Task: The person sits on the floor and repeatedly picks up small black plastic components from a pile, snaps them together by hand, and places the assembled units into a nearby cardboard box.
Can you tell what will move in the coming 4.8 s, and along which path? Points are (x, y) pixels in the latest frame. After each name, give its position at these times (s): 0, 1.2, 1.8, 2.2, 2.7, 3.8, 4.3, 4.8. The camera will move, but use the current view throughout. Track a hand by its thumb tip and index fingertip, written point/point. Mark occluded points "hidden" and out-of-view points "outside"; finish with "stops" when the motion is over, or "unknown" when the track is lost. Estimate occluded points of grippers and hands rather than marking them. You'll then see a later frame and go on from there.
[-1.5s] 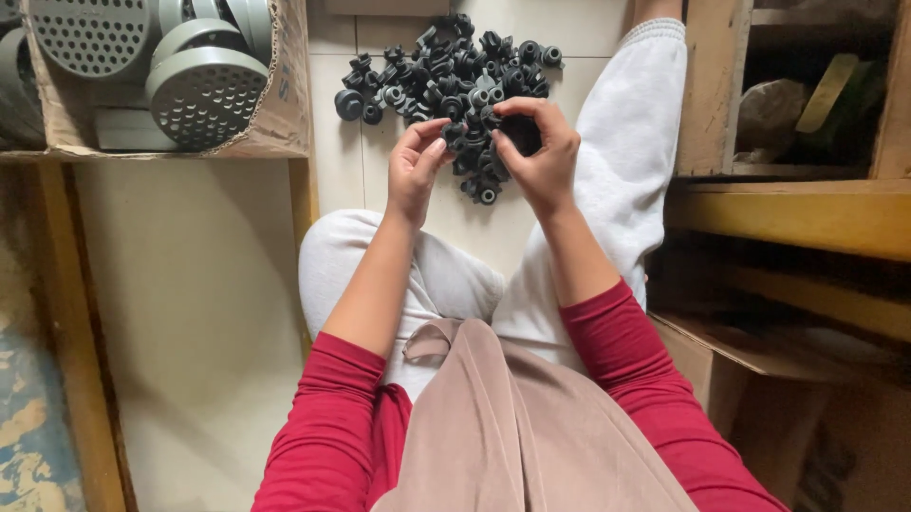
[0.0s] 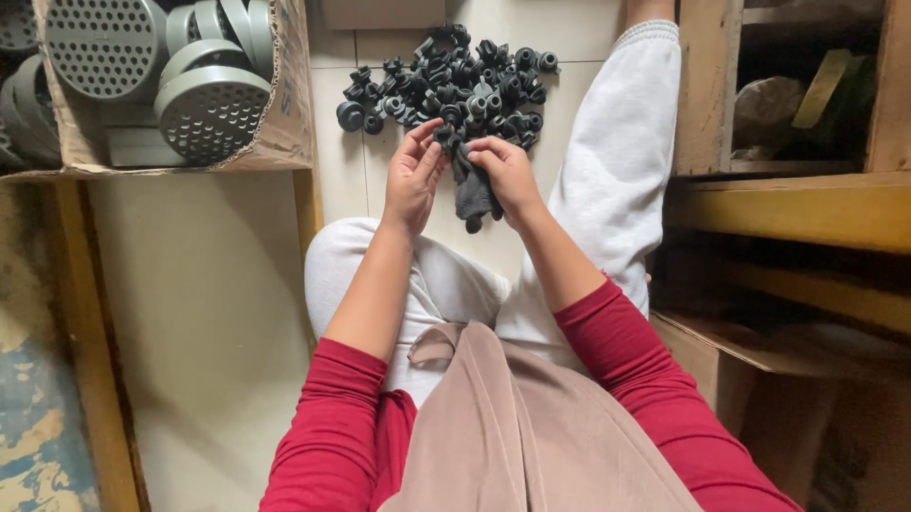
dark grey cloth glove: (474, 185) (504, 156) (496, 168) (464, 176) (485, 166) (483, 181) (498, 165) (511, 172)
small black plastic fitting: hidden (421, 164) (438, 158) (449, 153) (453, 145) (456, 142) (471, 155) (456, 146)
left hand: (438, 144)/(440, 121) (414, 11)/outside (412, 174)/(412, 160) (458, 160)/(445, 146) (448, 147)/(448, 134) (446, 144)/(448, 131) (466, 157)/(471, 143) (449, 148)/(457, 133)
right hand: (472, 152)/(463, 147) (506, 121)/(500, 124) (507, 143)/(505, 119) (465, 147)/(453, 120) (471, 146)/(474, 135) (468, 162)/(469, 153) (486, 145)/(487, 137) (499, 143)/(502, 135)

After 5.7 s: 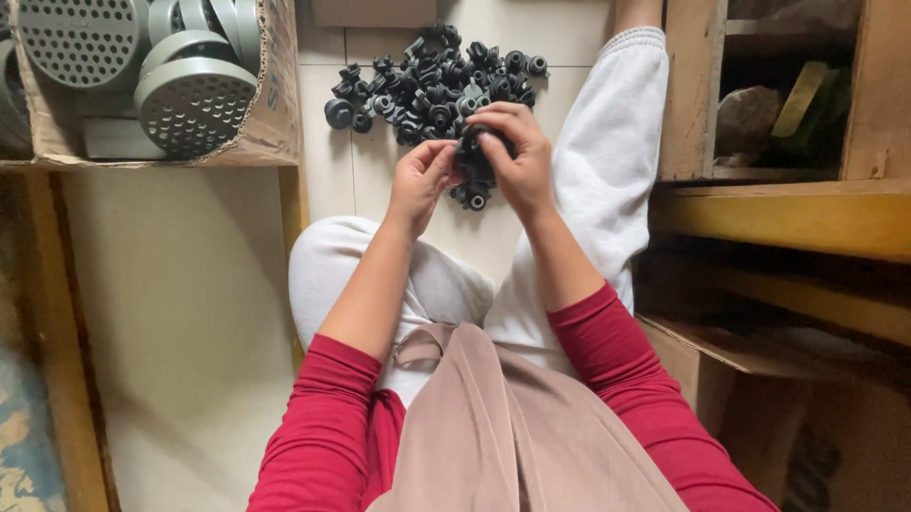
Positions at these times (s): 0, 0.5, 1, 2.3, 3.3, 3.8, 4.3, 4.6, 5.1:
dark grey cloth glove: (484, 149) (471, 187) (484, 194) (487, 198) (454, 173) (462, 162) (507, 190) (483, 183) (492, 163)
small black plastic fitting: (464, 149) (471, 156) (480, 155) (478, 159) (443, 145) (455, 146) (468, 152) (455, 143) (461, 156)
left hand: (453, 148)/(461, 144) (467, 160)/(464, 150) (485, 167)/(474, 135) (481, 172)/(471, 153) (441, 153)/(437, 143) (451, 151)/(453, 149) (471, 168)/(466, 136) (455, 156)/(449, 125) (453, 160)/(469, 160)
right hand: (482, 131)/(470, 116) (478, 128)/(462, 140) (479, 132)/(466, 143) (473, 147)/(473, 158) (450, 139)/(447, 132) (460, 134)/(459, 131) (482, 149)/(481, 152) (474, 137)/(466, 139) (473, 148)/(467, 138)

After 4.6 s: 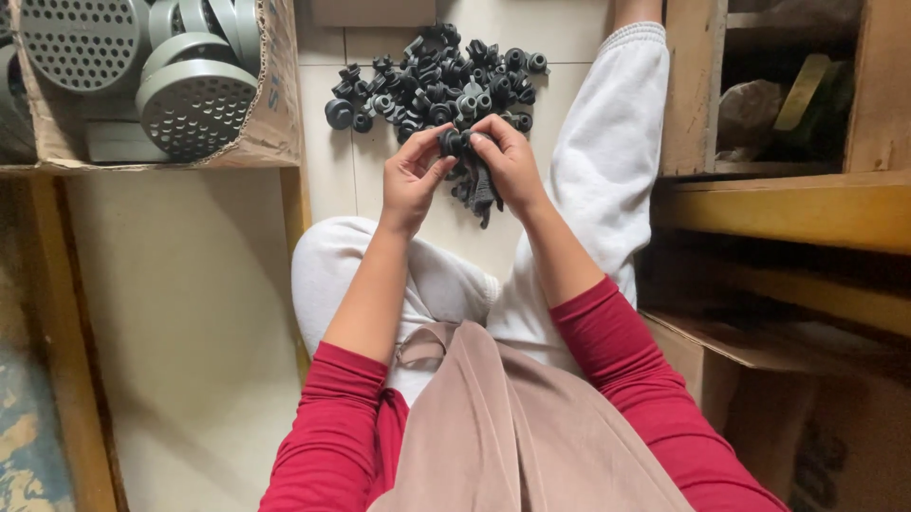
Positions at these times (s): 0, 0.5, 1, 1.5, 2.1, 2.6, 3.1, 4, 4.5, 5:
dark grey cloth glove: (483, 182) (492, 162) (494, 160) (481, 166) (508, 169) (510, 137) (496, 144) (475, 166) (469, 154) (480, 172)
small black plastic fitting: (454, 142) (460, 155) (447, 152) (440, 145) (397, 23) outside hidden hidden hidden hidden
wide round black plastic fitting: (339, 112) (339, 112) (339, 112) (339, 112) (339, 112) hidden hidden (456, 147) (444, 149) (467, 152)
left hand: (455, 156)/(448, 125) (453, 159)/(469, 159) (433, 144)/(451, 159) (425, 136)/(441, 150) (400, 38)/(403, 56) outside (356, 140)/(343, 109) (454, 163)/(450, 134) (426, 140)/(438, 133) (455, 155)/(458, 133)
right hand: (473, 136)/(466, 139) (472, 148)/(466, 137) (474, 154)/(467, 144) (464, 167)/(463, 156) (502, 120)/(500, 127) (524, 98)/(507, 101) (517, 109)/(495, 109) (478, 122)/(467, 115) (446, 148)/(452, 133) (477, 140)/(478, 136)

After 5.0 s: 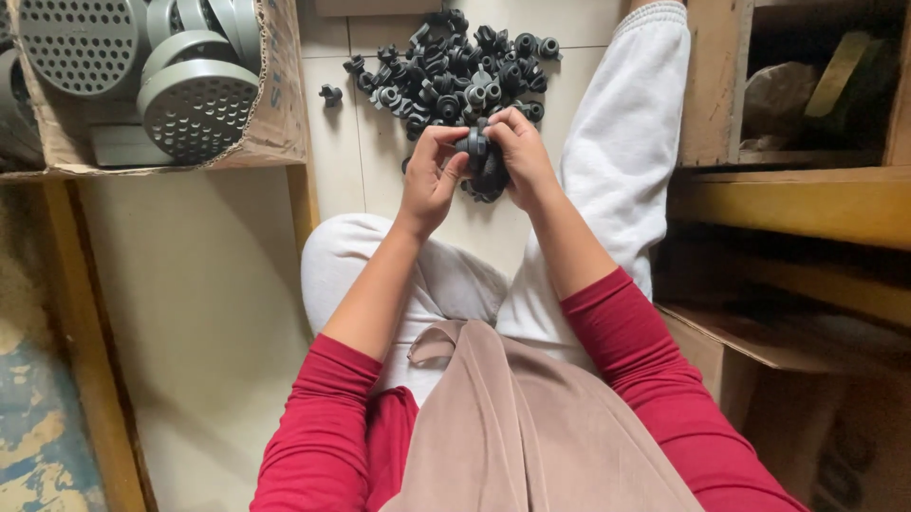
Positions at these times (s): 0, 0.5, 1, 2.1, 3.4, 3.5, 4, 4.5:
dark grey cloth glove: (488, 166) (488, 156) (486, 153) (478, 160) (575, 119) (592, 117) (570, 116) (553, 121)
wide round black plastic fitting: (474, 146) (472, 148) (469, 147) (458, 143) (490, 35) (491, 27) (491, 27) (475, 79)
left hand: (462, 150)/(465, 127) (465, 156)/(465, 133) (460, 154)/(461, 133) (458, 162)/(454, 160) (440, 136)/(438, 117) (459, 115)/(454, 87) (528, 20)/outside outside
right hand: (484, 133)/(485, 129) (486, 131)/(490, 119) (481, 140)/(486, 133) (484, 129)/(488, 130) (601, 84)/(601, 83) (626, 85)/(620, 84) (601, 82)/(594, 79) (584, 86)/(585, 79)

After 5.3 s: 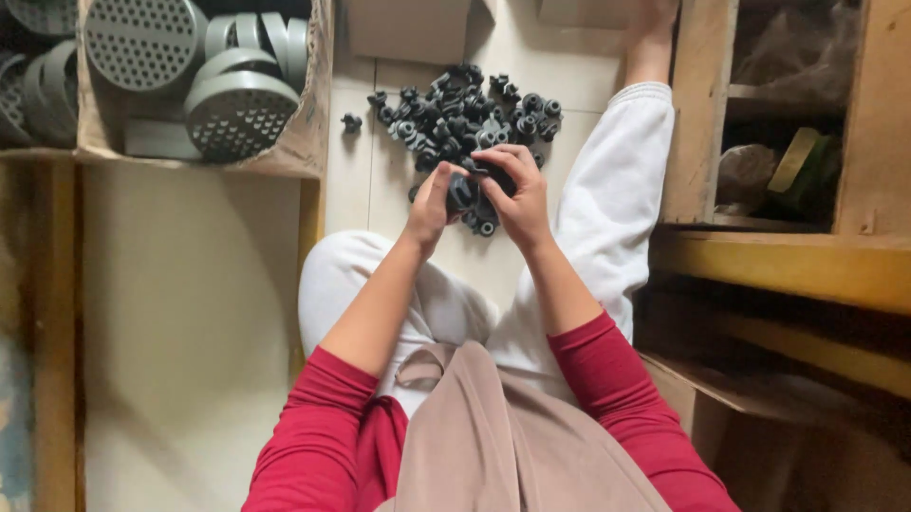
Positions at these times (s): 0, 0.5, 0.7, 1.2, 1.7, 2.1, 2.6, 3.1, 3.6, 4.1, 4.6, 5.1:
dark grey cloth glove: (494, 176) (471, 221) (482, 210) (489, 202) (470, 230) (480, 220) (488, 208) (498, 199) (485, 186) (504, 223) (486, 203) (478, 197)
wide round black plastic fitting: (460, 188) (459, 209) (464, 213) (456, 194) (444, 185) (447, 179) (481, 193) (486, 185) (467, 178) (489, 204) (467, 198) (467, 191)
left hand: (441, 163)/(472, 177) (449, 190)/(461, 211) (451, 187)/(459, 209) (440, 171)/(446, 196) (418, 165)/(450, 171) (420, 162)/(453, 165) (464, 180)/(474, 198) (484, 196)/(487, 162) (476, 192)/(460, 166) (501, 220)/(493, 189) (463, 205)/(473, 191) (466, 197)/(469, 184)
right hand: (476, 176)/(476, 153) (472, 221)/(462, 215) (478, 210)/(471, 204) (488, 192)/(486, 182) (458, 213)/(451, 202) (476, 202)/(475, 196) (498, 170)/(491, 178) (507, 163)/(501, 177) (476, 177)/(460, 166) (504, 183)/(502, 192) (465, 204)/(465, 195) (481, 170)/(478, 178)

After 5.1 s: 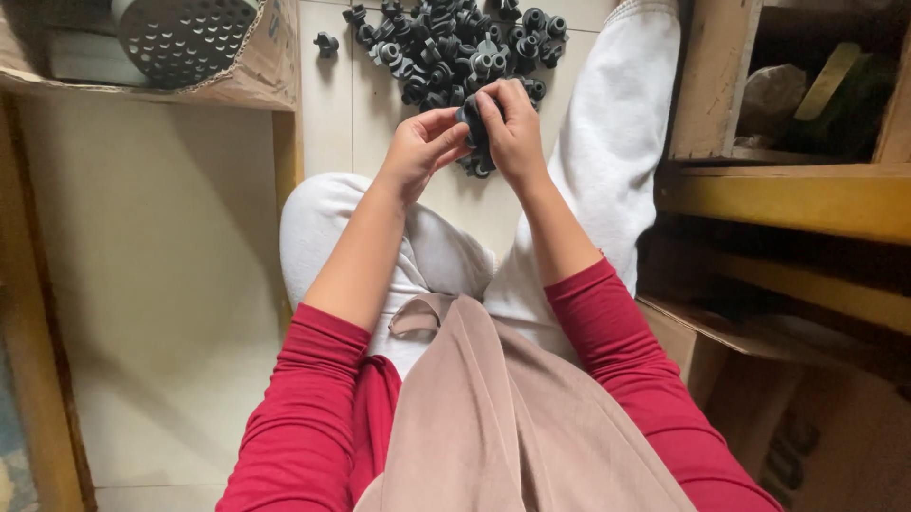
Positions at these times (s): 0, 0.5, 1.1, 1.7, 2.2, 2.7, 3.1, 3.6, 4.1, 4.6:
dark grey cloth glove: (478, 128) (507, 166) (500, 119) (482, 153) (504, 105) (502, 77) (485, 84) (505, 113) (483, 156) (481, 169)
wide round black plastic fitting: (465, 122) (492, 130) (469, 103) (459, 91) outside hidden hidden hidden hidden hidden
small black plastic fitting: (326, 46) (326, 46) (326, 46) (326, 46) (326, 46) hidden hidden hidden (464, 134) (469, 143)
left hand: (465, 129)/(468, 114) (504, 144)/(497, 105) (470, 119)/(465, 88) (467, 105)/(449, 66) outside outside (365, 69)/(355, 38) (387, 112)/(375, 92) (476, 152)/(465, 121) (477, 153)/(462, 137)
right hand: (482, 95)/(478, 106) (494, 103)/(489, 131) (476, 105)/(494, 108) (487, 106)/(484, 125) (533, 51)/(515, 60) (527, 21)/(501, 40) (499, 66)/(490, 56) (523, 76)/(518, 69) (507, 114)/(473, 97) (483, 142)/(479, 127)

